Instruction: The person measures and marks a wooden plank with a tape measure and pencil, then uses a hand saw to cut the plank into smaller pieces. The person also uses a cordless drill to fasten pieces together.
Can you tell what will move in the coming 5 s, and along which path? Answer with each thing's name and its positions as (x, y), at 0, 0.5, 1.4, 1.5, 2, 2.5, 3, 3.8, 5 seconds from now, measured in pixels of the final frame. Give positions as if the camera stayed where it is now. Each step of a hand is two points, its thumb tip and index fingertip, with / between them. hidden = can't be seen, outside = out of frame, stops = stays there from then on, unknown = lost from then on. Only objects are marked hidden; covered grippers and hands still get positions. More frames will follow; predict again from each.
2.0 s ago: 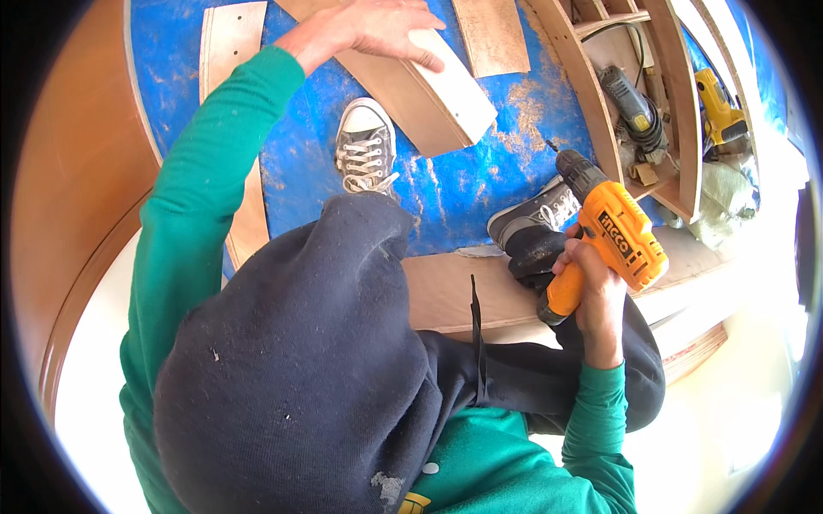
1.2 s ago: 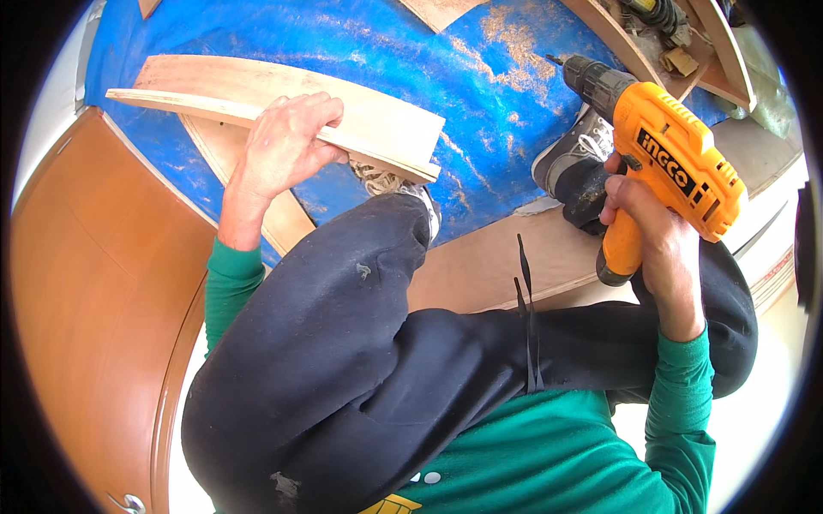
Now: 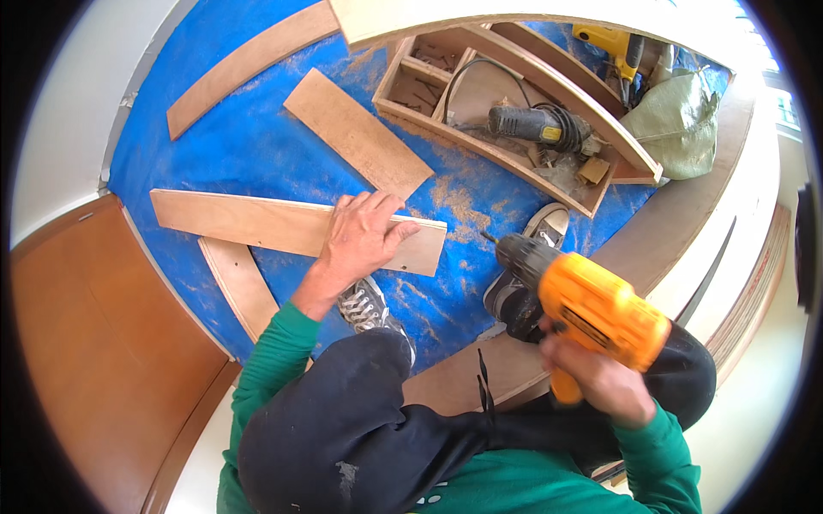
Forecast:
orange cordless drill: (585, 306) (681, 325) (685, 336) (684, 335) (633, 310) (564, 324) (571, 312) (597, 308) (596, 303)
L-shaped plywood assembly: (296, 227) (311, 181) (311, 181) (311, 181) (304, 215) (295, 240) (302, 211) (292, 216) (255, 319)
left hand: (412, 226)/(398, 216) (426, 77)/(430, 69) (406, 106)/(400, 101) (394, 115)/(386, 111) (352, 176)/(342, 176) (338, 211)/(327, 210) (433, 87)/(420, 82) (355, 207)/(327, 190) (212, 308)/(215, 314)
right hand: (550, 346)/(547, 323) (656, 375)/(641, 331) (653, 373)/(635, 334) (651, 373)/(632, 333) (588, 355)/(591, 317) (530, 364)/(529, 339) (542, 356)/(540, 335) (561, 352)/(559, 321) (561, 345)/(560, 311)

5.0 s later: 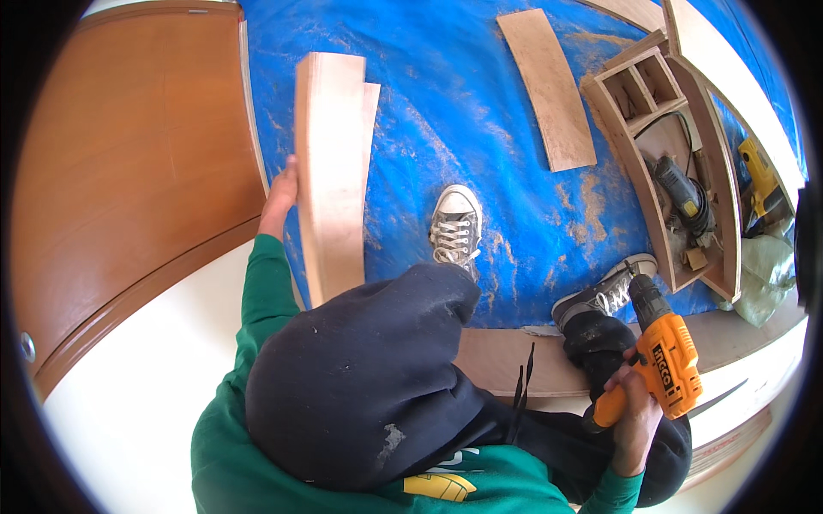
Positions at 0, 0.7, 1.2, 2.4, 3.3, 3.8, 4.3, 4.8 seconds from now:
orange cordless drill: (661, 357) (572, 276) (541, 253) (566, 257) stops
L-shaped plywood assembly: (329, 186) (348, 151) (345, 80) stops
long plywood plank: (739, 90) (739, 90) (786, 159) (669, 172) (652, 163) (681, 209) (696, 290) outside
red tape measure: hidden hidden hidden (606, 457) (601, 467) (601, 467) (601, 467) (612, 478)
yellow pencil: hidden hidden hidden (627, 402) (614, 415) (585, 430) (586, 468) (559, 465)
left hand: (291, 152)/(284, 160) (384, 140)/(344, 89) (673, 39)/(663, 32) (126, 226)/(143, 208) (211, 281)/(211, 250) (236, 371)/(238, 296) (294, 434)/(318, 354) outside/(522, 492)
right hand: (628, 373)/(636, 346) (582, 300)/(598, 281) (562, 259)/(563, 240) (609, 442)/(619, 451) (612, 428)/(614, 427) (577, 447)/(580, 445) (578, 465)/(579, 468) (619, 459)/(620, 457)

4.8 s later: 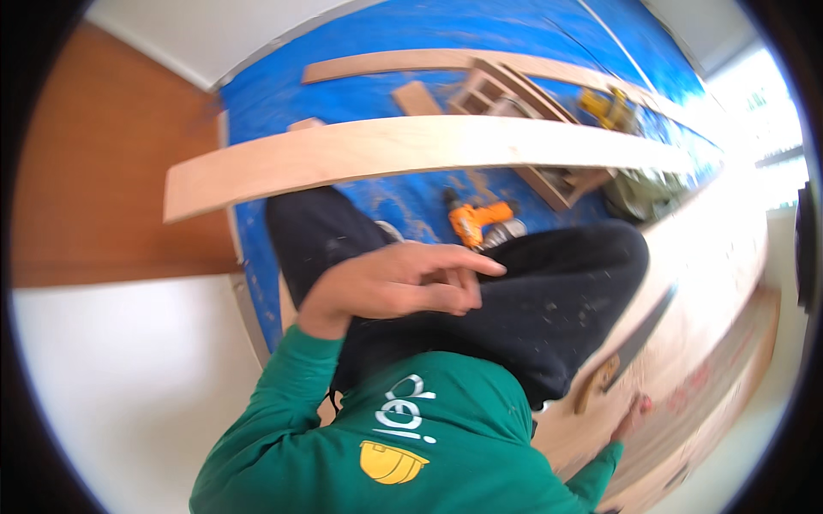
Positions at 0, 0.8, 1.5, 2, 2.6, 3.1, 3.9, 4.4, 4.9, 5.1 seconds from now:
long plywood plank: (444, 141) (444, 141) (458, 139) (474, 140) (445, 149) (520, 173) stops
red tape measure: (644, 403) (385, 274) (510, 151) (508, 152) (539, 148) (536, 157) (527, 163) (548, 169) stops
yellow pencil: (573, 406) (366, 263) (494, 138) (486, 134) (525, 138) (520, 147) (508, 147) (552, 140) (522, 175) (519, 172)
left hand: (463, 302)/(491, 270) (372, 251)/(370, 246) (165, 183)/(167, 183) (318, 117)/(306, 105) (278, 142)/(257, 162) (312, 137)/(304, 129) (495, 158)/(489, 149) (504, 163)/(495, 149) (505, 160)/(502, 147) (502, 154)/(501, 146)
right hand: (641, 394)/(641, 395) (370, 289)/(389, 253) (496, 148)/(508, 149) (489, 147)/(500, 145) (521, 148)/(535, 146) (516, 150)/(534, 153) (516, 152)/(532, 149) (563, 156)/(566, 156) (543, 180)/(529, 173) (529, 180)/(516, 176)

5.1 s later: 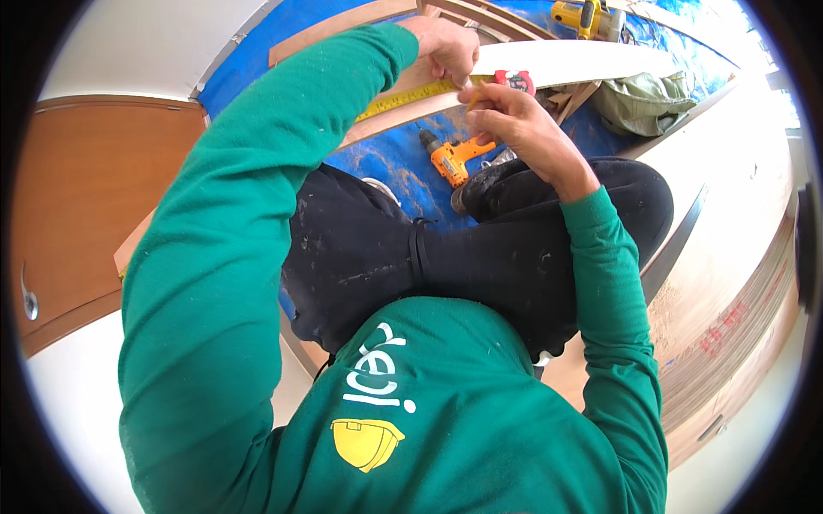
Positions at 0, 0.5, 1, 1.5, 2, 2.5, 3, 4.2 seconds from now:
red tape measure: (514, 85) (513, 87) (518, 90) (519, 98) (520, 99) (520, 98) (521, 98) (486, 86)
yellow pencil: (473, 98) (431, 98) (418, 101) (413, 105) (412, 105) (412, 105) (414, 102) (494, 63)
left hand: (458, 83)/(456, 75) (461, 87)/(455, 69) (471, 87)/(470, 80) (477, 90)/(488, 86) (479, 92)/(489, 87) (480, 89)/(488, 84) (479, 88)/(487, 83) (285, 142)/(278, 144)
right hand: (472, 104)/(461, 103) (401, 105)/(401, 108) (392, 112)/(393, 112) (393, 113)/(394, 111) (393, 112)/(395, 111) (395, 111)/(397, 110) (388, 113)/(393, 108) (488, 84)/(490, 83)

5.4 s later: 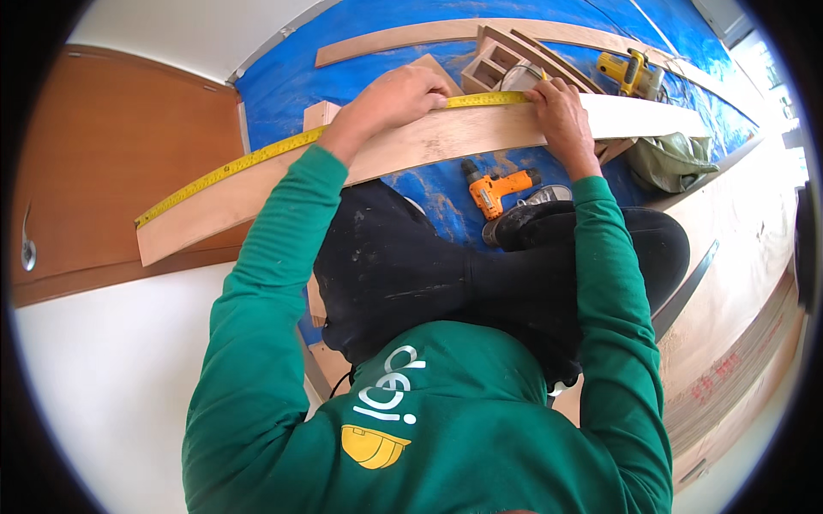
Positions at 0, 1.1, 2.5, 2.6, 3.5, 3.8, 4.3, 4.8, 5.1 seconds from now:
long plywood plank: (437, 134) (437, 134) (437, 134) (437, 134) (437, 134) (437, 134) (451, 119) (467, 119) (506, 110)
red tape measure: (545, 95) (537, 112) (531, 113) (534, 111) (562, 155) (679, 268) (644, 316) (618, 345) (618, 345)
yellow pencil: (545, 77) (494, 114) (501, 115) (509, 112) (581, 121) (678, 282) (670, 302) (666, 312) hidden
left hand: (442, 101)/(440, 95) (481, 105)/(488, 98) (477, 104)/(480, 100) (477, 103)/(480, 100) (459, 150)/(465, 143) (587, 210)/(634, 180) (401, 115)/(383, 88) (413, 114)/(401, 100) (413, 113)/(398, 88)
right hand: (529, 92)/(534, 91) (480, 113)/(477, 112) (484, 109)/(477, 109) (487, 106)/(479, 106) (530, 158)/(564, 133) (654, 240)/(689, 237) (609, 322)/(624, 313) (645, 309)/(655, 303) (659, 347)/(668, 342)

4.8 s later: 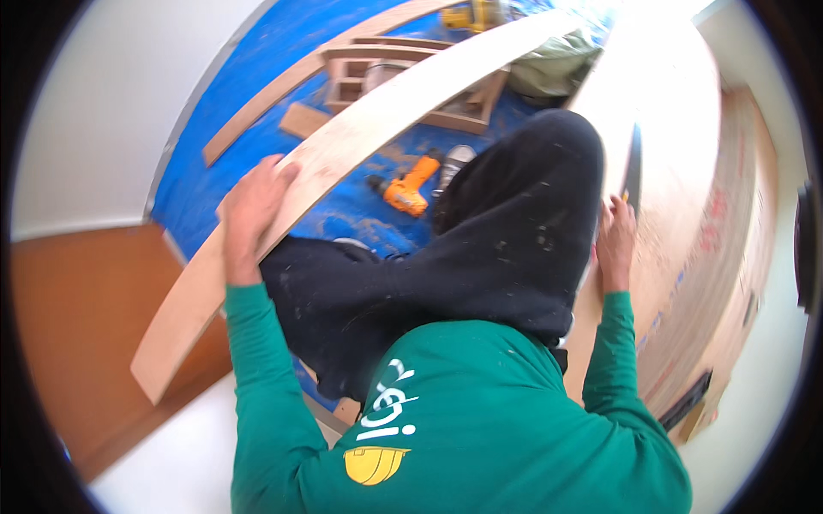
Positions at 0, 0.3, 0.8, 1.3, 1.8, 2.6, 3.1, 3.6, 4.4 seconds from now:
long plywood plank: (347, 141) (381, 113) (335, 146) (331, 131) (267, 184) (252, 206) (351, 127) (348, 132) (343, 140)
hand saw with wooden handle: (633, 180) (633, 180) (647, 213) (409, 74) (339, 170) (375, 146) (347, 153) (327, 155) (311, 178)
left hand: (291, 166)/(279, 159) (290, 164)/(270, 150) (303, 159)/(286, 150) (272, 155)/(258, 142) (345, 195)/(330, 166) (367, 203)/(348, 169) (319, 123)/(290, 100) (322, 144)/(307, 117) (311, 168)/(295, 141)
right hand: (604, 208)/(610, 196) (641, 231)/(647, 222) (646, 274)/(647, 279) (512, 135)/(490, 154) (440, 189)/(430, 198) (457, 160)/(452, 168) (393, 178)/(390, 187) (373, 169)/(370, 185) (356, 184)/(354, 195)

